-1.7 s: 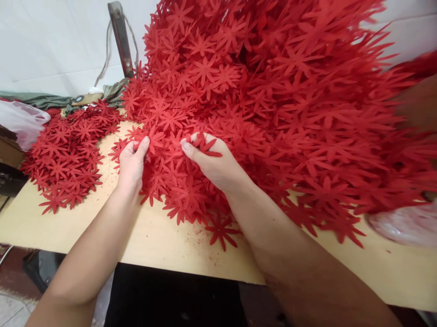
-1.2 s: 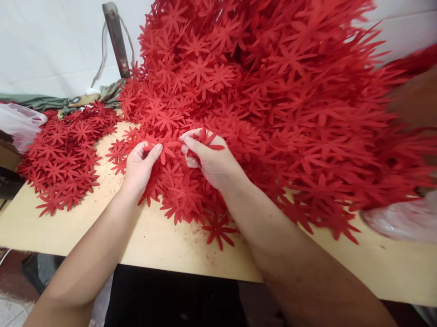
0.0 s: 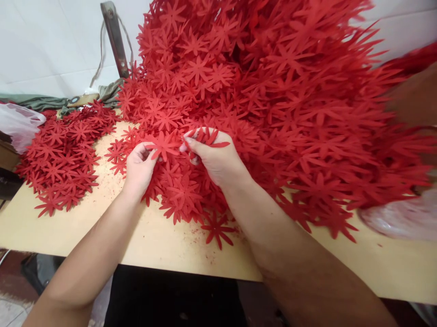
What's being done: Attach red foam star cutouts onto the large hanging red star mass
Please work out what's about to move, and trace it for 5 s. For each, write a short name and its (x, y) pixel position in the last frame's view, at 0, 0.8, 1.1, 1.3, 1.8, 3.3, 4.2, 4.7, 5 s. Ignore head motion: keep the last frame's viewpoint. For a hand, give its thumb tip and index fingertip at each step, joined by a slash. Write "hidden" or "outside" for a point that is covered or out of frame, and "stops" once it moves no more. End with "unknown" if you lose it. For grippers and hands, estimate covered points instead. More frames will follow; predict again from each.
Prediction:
stack of red foam star cutouts: (208, 140) (190, 149) (227, 127) (216, 131) (204, 144) (197, 147) (194, 149) (186, 154) (189, 152)
red foam star cutout: (165, 146) (169, 146) (202, 129) (192, 132) (184, 142) (172, 144) (172, 142) (164, 150) (161, 150)
left hand: (164, 147)/(158, 150) (171, 147)/(162, 158) (164, 143)/(155, 153) (165, 146)/(155, 145) (170, 152)/(166, 139) (171, 150)/(172, 143) (174, 148)/(168, 150) (160, 142)/(157, 152) (155, 143)/(154, 155)
right hand: (179, 135)/(187, 138) (170, 152)/(174, 152) (205, 120)/(211, 130) (200, 122)/(203, 129) (190, 123)/(185, 135) (167, 145)/(176, 153) (166, 147)/(176, 157) (159, 161)/(174, 162) (159, 153)/(181, 160)

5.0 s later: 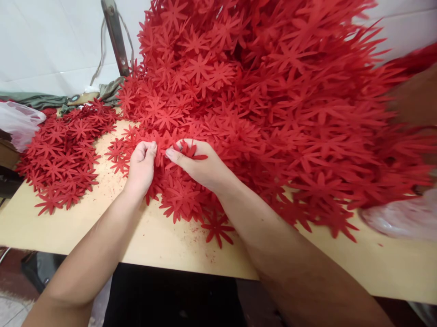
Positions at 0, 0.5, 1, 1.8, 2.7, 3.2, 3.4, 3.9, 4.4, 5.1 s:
stack of red foam star cutouts: (189, 151) (184, 152) (195, 147) (204, 142) (206, 141) (207, 140) (202, 143) (196, 146) (191, 149) (196, 148)
red foam star cutout: (162, 149) (166, 149) (173, 145) (176, 143) (181, 142) (181, 141) (174, 144) (172, 146) (172, 144) (173, 147)
left hand: (156, 141)/(154, 154) (162, 145)/(159, 158) (175, 150)/(172, 151) (159, 143)/(156, 137) (141, 132)/(139, 139) unknown
right hand: (160, 152)/(181, 159) (155, 159)/(166, 156) (165, 141)/(182, 157) (173, 138)/(195, 145) (181, 135)/(193, 143) (179, 130)/(186, 137) (173, 141)/(182, 140) (172, 146)/(181, 145) (172, 150)/(176, 139) (176, 144)/(182, 143)

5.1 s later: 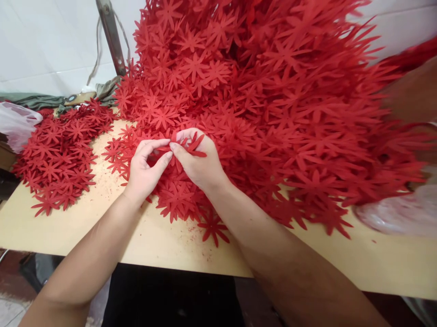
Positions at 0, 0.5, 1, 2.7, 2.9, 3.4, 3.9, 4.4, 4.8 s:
stack of red foam star cutouts: (192, 147) (192, 147) (192, 147) hidden (177, 143) (172, 146) (174, 146) (170, 146) (163, 152)
left hand: (172, 153)/(170, 145) (168, 148)/(162, 151) (155, 144)/(153, 150) (147, 145)/(139, 131) (156, 148)/(158, 137) (167, 152)/(168, 152) (163, 149)/(163, 147) (170, 152)/(167, 144) (152, 142)/(152, 149)
right hand: (172, 143)/(178, 143) (163, 147)/(171, 140) (165, 147)/(170, 138) unknown

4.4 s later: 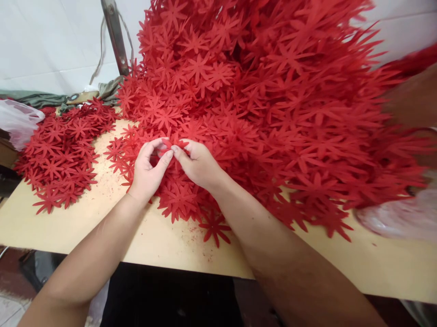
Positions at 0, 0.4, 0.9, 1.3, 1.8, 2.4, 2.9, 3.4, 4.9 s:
stack of red foam star cutouts: (173, 145) (166, 152) (179, 140) (167, 149) (177, 145) (170, 147) (175, 145) (189, 145) (191, 135)
left hand: (173, 152)/(169, 144) (155, 142)/(155, 149) (156, 143)/(156, 137) (159, 143)/(159, 148) (154, 143)/(147, 130) (168, 147)/(167, 153) (145, 138)/(144, 136) (177, 158)/(175, 140) (147, 147)/(152, 140)
right hand: (170, 147)/(177, 158) (163, 156)/(168, 160) (176, 139)/(193, 155) (164, 157)/(168, 161) (171, 138)/(188, 155) (165, 150)/(180, 160) (172, 140)/(181, 152) (194, 113)/(179, 135) (195, 138)/(199, 135)

